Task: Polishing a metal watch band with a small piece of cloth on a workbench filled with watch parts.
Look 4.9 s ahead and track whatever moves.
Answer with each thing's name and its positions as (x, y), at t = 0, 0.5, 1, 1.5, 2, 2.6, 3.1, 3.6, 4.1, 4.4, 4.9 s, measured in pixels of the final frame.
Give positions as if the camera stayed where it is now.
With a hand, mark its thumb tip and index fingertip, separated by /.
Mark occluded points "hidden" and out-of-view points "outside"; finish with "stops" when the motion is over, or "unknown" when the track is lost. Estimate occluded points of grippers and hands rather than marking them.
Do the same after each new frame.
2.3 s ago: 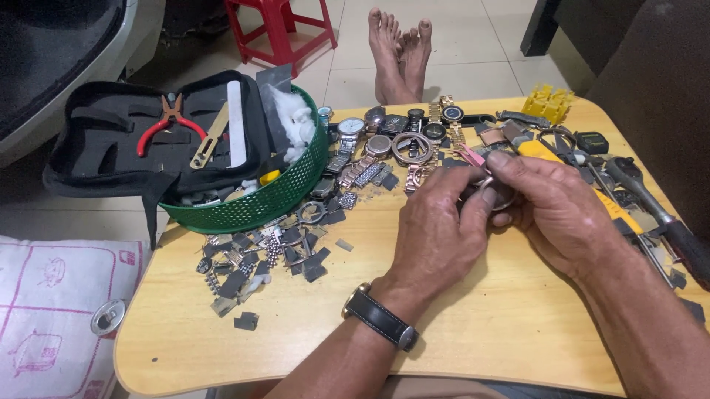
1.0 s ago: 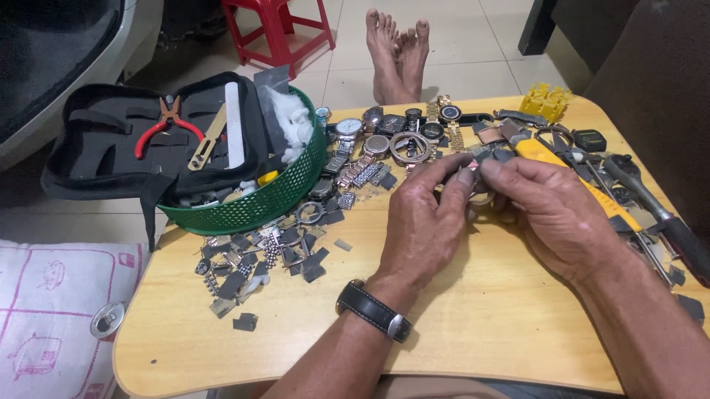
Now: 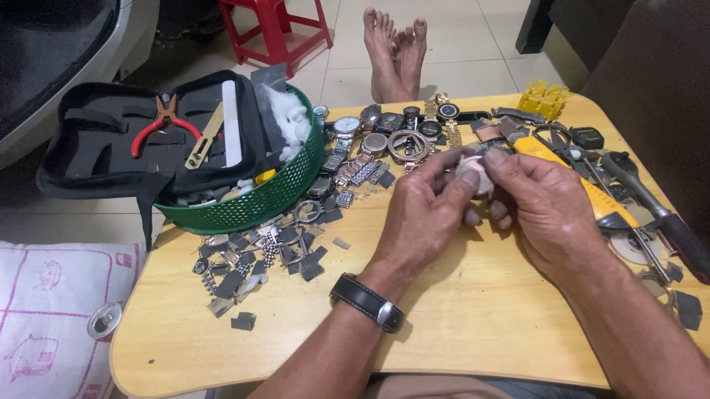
round metal watch case: (475, 177) (476, 177) (483, 178) (489, 187) (494, 194) (468, 174) (476, 169) (471, 159) (472, 153) (476, 166) (478, 177)
left hand: (473, 183)/(472, 150) (478, 181)/(474, 163) (474, 183)/(457, 158) (484, 192)/(493, 180) (488, 197)/(497, 178) (464, 174)/(456, 167) (475, 169)/(466, 162) (466, 160)/(469, 163) (466, 151)/(465, 162) (471, 163)/(458, 160) (472, 167)/(470, 165)
right hand: (499, 159)/(489, 179) (495, 158)/(484, 174) (506, 165)/(491, 171) (504, 158)/(497, 175) (498, 158)/(491, 177) (496, 179)/(477, 149) (501, 164)/(492, 139) (490, 165)/(487, 137) (499, 151)/(497, 143) (495, 146)/(495, 143) (494, 151)/(494, 153)

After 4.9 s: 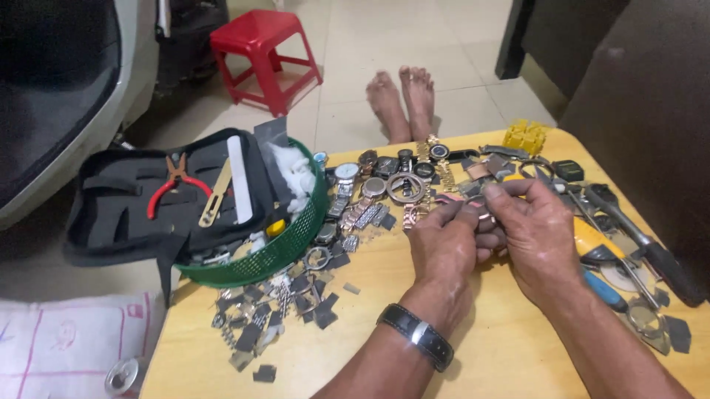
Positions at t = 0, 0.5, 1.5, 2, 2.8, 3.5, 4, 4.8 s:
small pink and gray polishing strip: (474, 203) (480, 202) (491, 195) (492, 193) (495, 195) (475, 201) stops
left hand: (475, 207)/(473, 203) (482, 210)/(479, 202) (479, 212)/(483, 191) (484, 211)/(481, 196) (487, 220)/(489, 200) (480, 223)/(483, 214) (475, 234)/(462, 203) (464, 220)/(466, 205)
right hand: (494, 192)/(495, 192) (502, 197)/(503, 191) (503, 200)/(494, 191) (504, 198)/(490, 184) (510, 200)/(493, 186) (497, 208)/(494, 196) (488, 218)/(484, 200) (483, 220)/(473, 214)

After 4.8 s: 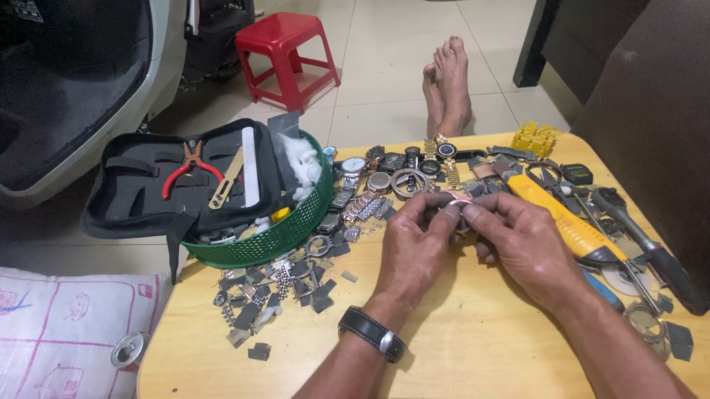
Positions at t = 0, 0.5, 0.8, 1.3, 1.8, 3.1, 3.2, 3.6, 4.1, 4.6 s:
round metal watch case: (461, 214) (471, 224) (464, 222) (465, 221) (473, 226) (472, 220) (479, 210) (474, 218) stops
small pink and gray polishing strip: (463, 198) (467, 202) (463, 201) (465, 200) (475, 202) (475, 198) (479, 192) (473, 196) (471, 198) (478, 197)
left hand: (455, 216)/(457, 202) (458, 211)/(468, 205) (455, 215)/(461, 207) (453, 210)/(462, 203) (463, 219)/(475, 208) (473, 214)/(465, 191) (470, 220)/(447, 187) (464, 219)/(477, 206) (459, 216)/(470, 205) (470, 219)/(478, 208)
right hand: (475, 217)/(465, 212) (473, 202)/(474, 223) (472, 205)/(468, 222) (477, 199)/(471, 215) (489, 208)/(476, 220) (489, 196)/(481, 217) (500, 194)/(491, 204) (488, 203)/(482, 205) (494, 205)/(474, 198) (492, 203)/(482, 203)

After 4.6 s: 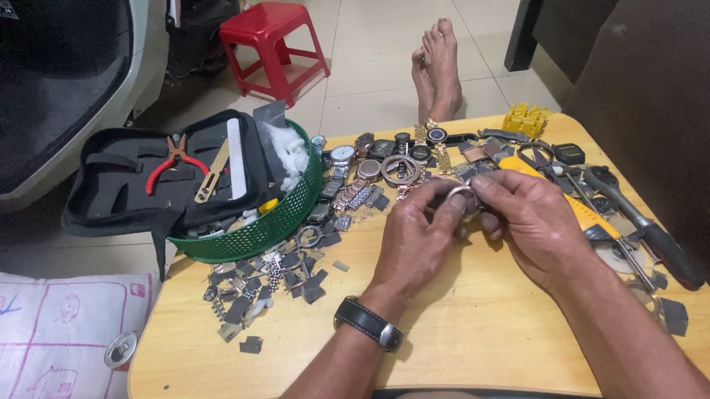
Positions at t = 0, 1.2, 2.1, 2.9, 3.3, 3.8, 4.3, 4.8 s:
left hand: (461, 203)/(468, 191) (450, 199)/(459, 193) (448, 198)/(450, 181) (445, 197)/(435, 173) (446, 194)/(436, 182) (440, 195)/(441, 173) (447, 196)/(448, 168) (445, 198)/(437, 163)

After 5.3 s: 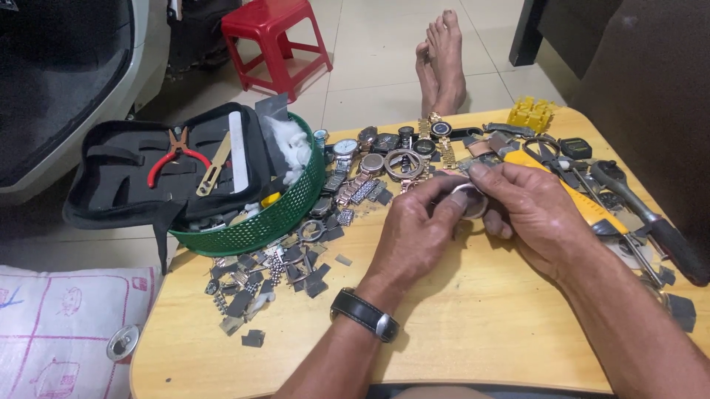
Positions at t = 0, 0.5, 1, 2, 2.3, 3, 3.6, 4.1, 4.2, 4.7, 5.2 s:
round metal watch case: (469, 201) (469, 196) (471, 206) (461, 194) (466, 200) (464, 198) (462, 198) (449, 190) (449, 191) (457, 193) (452, 186)
small pink and gray polishing strip: (464, 173) (468, 169) (456, 173) (454, 175) (454, 177) (449, 177) (455, 176) (457, 176) (462, 177) stops
left hand: (461, 199)/(474, 185) (460, 196)/(469, 178) (466, 202)/(472, 187) (461, 204)/(455, 193) (470, 213)/(465, 197) (463, 211)/(461, 199) (463, 201)/(458, 194) (443, 181)/(439, 178) (442, 181)/(439, 178) (454, 180)/(447, 183) (447, 186)/(444, 173)
right hand: (483, 172)/(479, 185) (483, 169)/(479, 186) (469, 168)/(476, 193) (479, 180)/(472, 168) (476, 184)/(468, 170) (475, 187)/(465, 172) (481, 179)/(478, 166) (468, 186)/(461, 179) (466, 187)/(462, 167) (477, 181)/(473, 166) (474, 191)/(465, 166)

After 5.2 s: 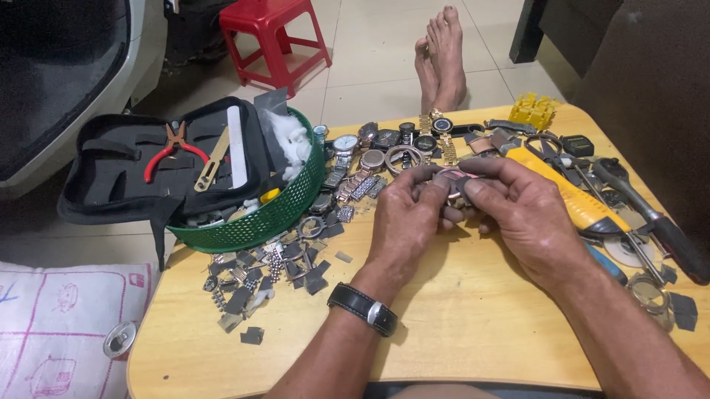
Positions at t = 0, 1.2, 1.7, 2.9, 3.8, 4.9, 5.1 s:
round metal watch case: (451, 184) (464, 194) (459, 186) (469, 201) (456, 188) (469, 199) (464, 198)
left hand: (446, 184)/(444, 171) (462, 195)/(455, 175) (460, 187)/(453, 163) (468, 206)/(467, 185) (448, 190)/(447, 166) (461, 197)/(469, 182) (463, 197)/(463, 179)
right hand: (473, 189)/(465, 164) (488, 177)/(483, 168) (481, 183)/(479, 173) (486, 181)/(484, 176) (485, 183)/(484, 171) (483, 178)/(477, 167) (483, 181)/(475, 169)

